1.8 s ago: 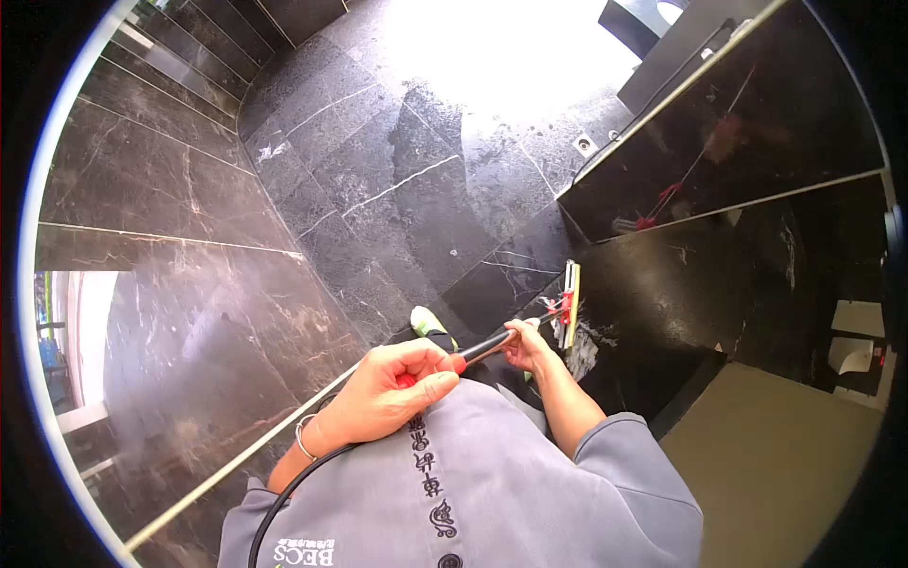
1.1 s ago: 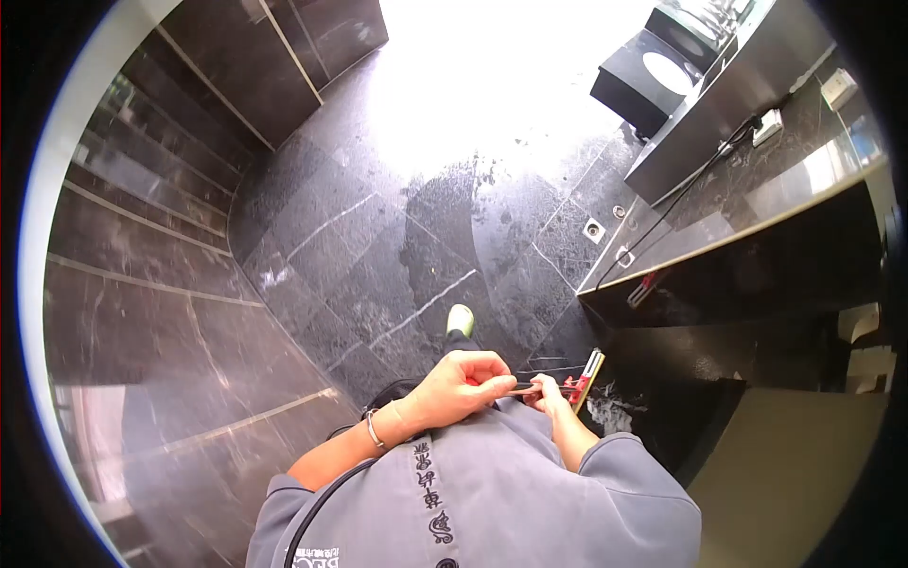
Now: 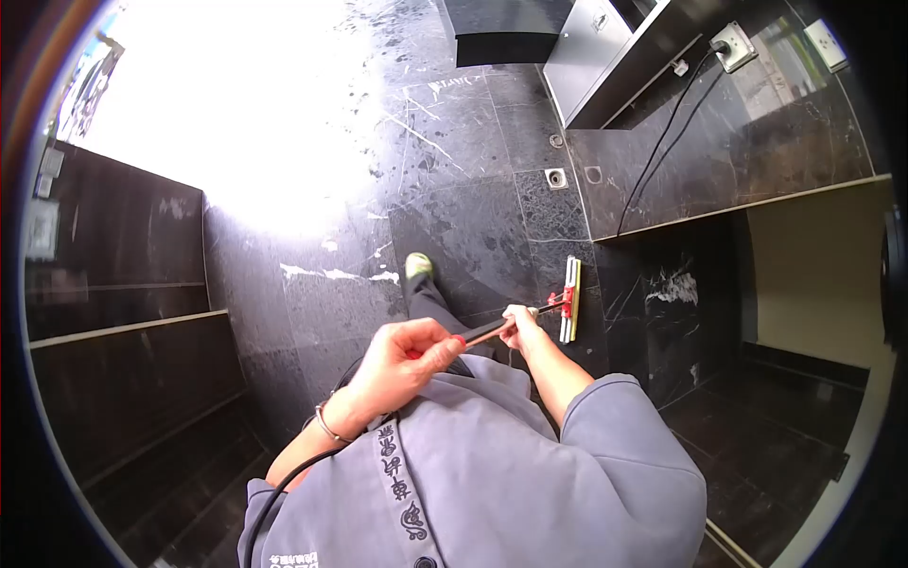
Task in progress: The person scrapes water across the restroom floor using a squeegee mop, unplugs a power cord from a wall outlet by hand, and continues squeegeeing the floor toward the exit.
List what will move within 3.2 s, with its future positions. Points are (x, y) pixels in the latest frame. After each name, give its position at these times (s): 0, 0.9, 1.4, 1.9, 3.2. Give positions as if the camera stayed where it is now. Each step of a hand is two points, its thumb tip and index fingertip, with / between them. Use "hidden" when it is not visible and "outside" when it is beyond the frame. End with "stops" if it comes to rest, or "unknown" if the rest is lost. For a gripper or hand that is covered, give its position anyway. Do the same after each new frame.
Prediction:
red-handled squeegee mop: (499, 327) (287, 103) (258, 136) (237, 178) (181, 94)
left hand: (457, 343)/(451, 355) (175, 109)/(172, 114) (171, 142)/(169, 148) (111, 167)/(112, 167) (131, 56)/(134, 53)
right hand: (505, 311)/(513, 313) (313, 122)/(317, 127) (267, 158)/(272, 162) (210, 182)/(218, 201) (193, 99)/(197, 105)

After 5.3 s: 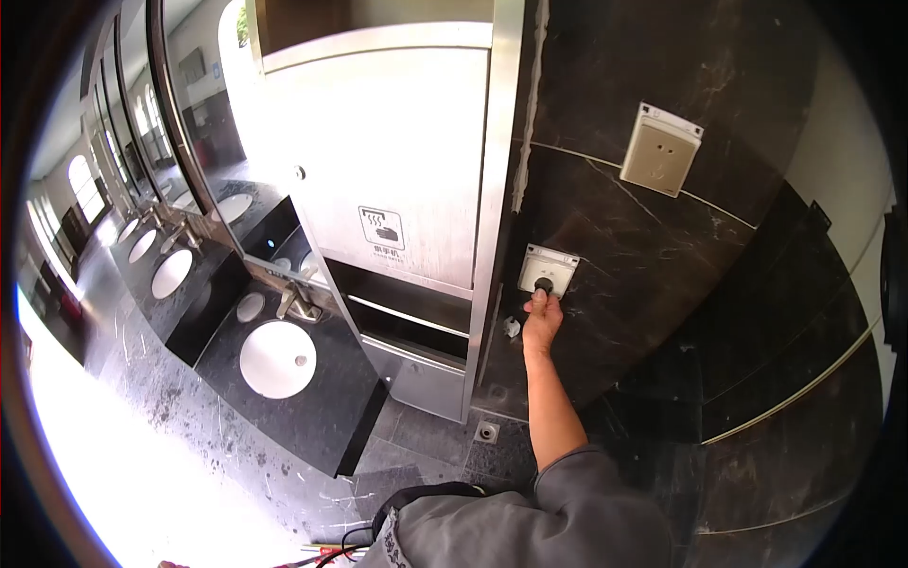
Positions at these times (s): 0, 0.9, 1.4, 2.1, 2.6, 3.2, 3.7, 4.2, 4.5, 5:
red-handled squeegee mop: hidden outside hidden hidden (159, 553) (159, 493) (122, 429) (101, 383) (97, 353) (94, 320)

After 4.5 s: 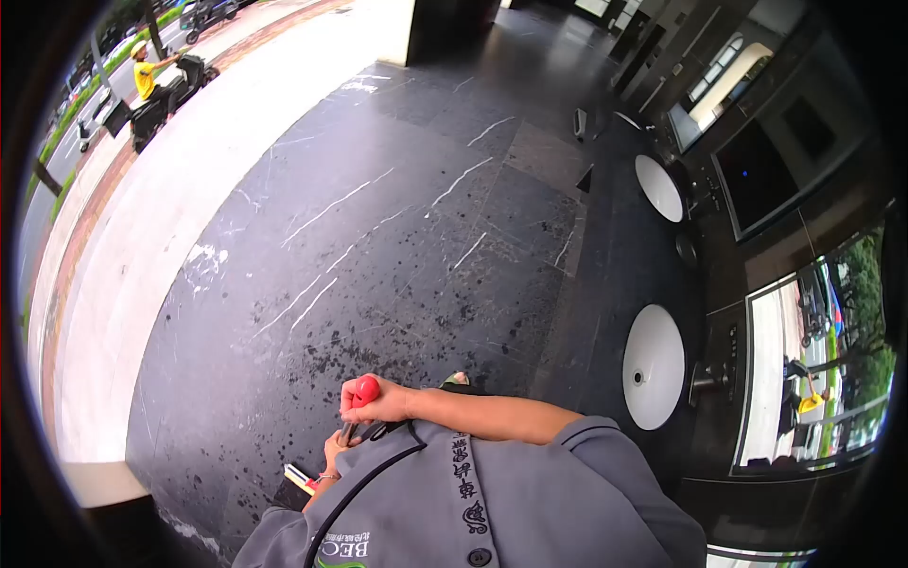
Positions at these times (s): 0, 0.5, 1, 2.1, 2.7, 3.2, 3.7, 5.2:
red-handled squeegee mop: (346, 432) (450, 260) (492, 149) (452, 128) (347, 212) (410, 80) (401, 37) (193, 277)
left hand: (358, 438)/(353, 434) (449, 288)/(443, 285) (498, 171)/(489, 173) (426, 154)/(425, 156) (361, 217)/(342, 220) (426, 75)/(416, 72) (413, 26)/(408, 31) (134, 279)/(137, 287)
right hand: (345, 420)/(352, 414) (476, 204)/(480, 204) (515, 99)/(517, 98) (503, 78)/(498, 77) (384, 149)/(372, 149) (438, 20)/(430, 19) (394, 48)/(390, 56) (223, 278)/(229, 276)

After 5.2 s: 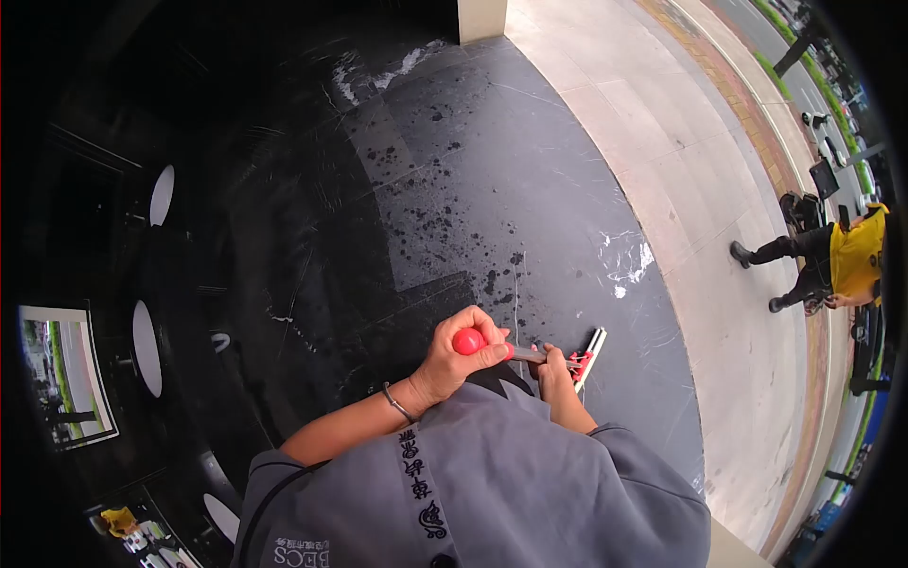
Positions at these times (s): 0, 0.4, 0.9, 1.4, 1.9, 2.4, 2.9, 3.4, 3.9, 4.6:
red-handled squeegee mop: (531, 355) (426, 233) (278, 85) (330, 75) (398, 91) (277, 41) (368, 16) (326, 53) (272, 48) (344, 36)
left hand: (509, 352)/(494, 350) (353, 156)/(342, 164) (232, 20)/(225, 29) (232, 22)/(225, 31) (330, 41)/(323, 47) outside outside (250, 25)/(247, 30) (204, 17)/(202, 26) (288, 20)/(287, 23)
right hand: (545, 344)/(546, 350) (462, 258)/(461, 260) (294, 114)/(296, 119) (346, 110)/(347, 117) (424, 125)/(421, 130) (284, 76)/(282, 80) (371, 46)/(372, 49) (323, 83)/(323, 89) (274, 81)/(274, 85) (352, 65)/(358, 71)

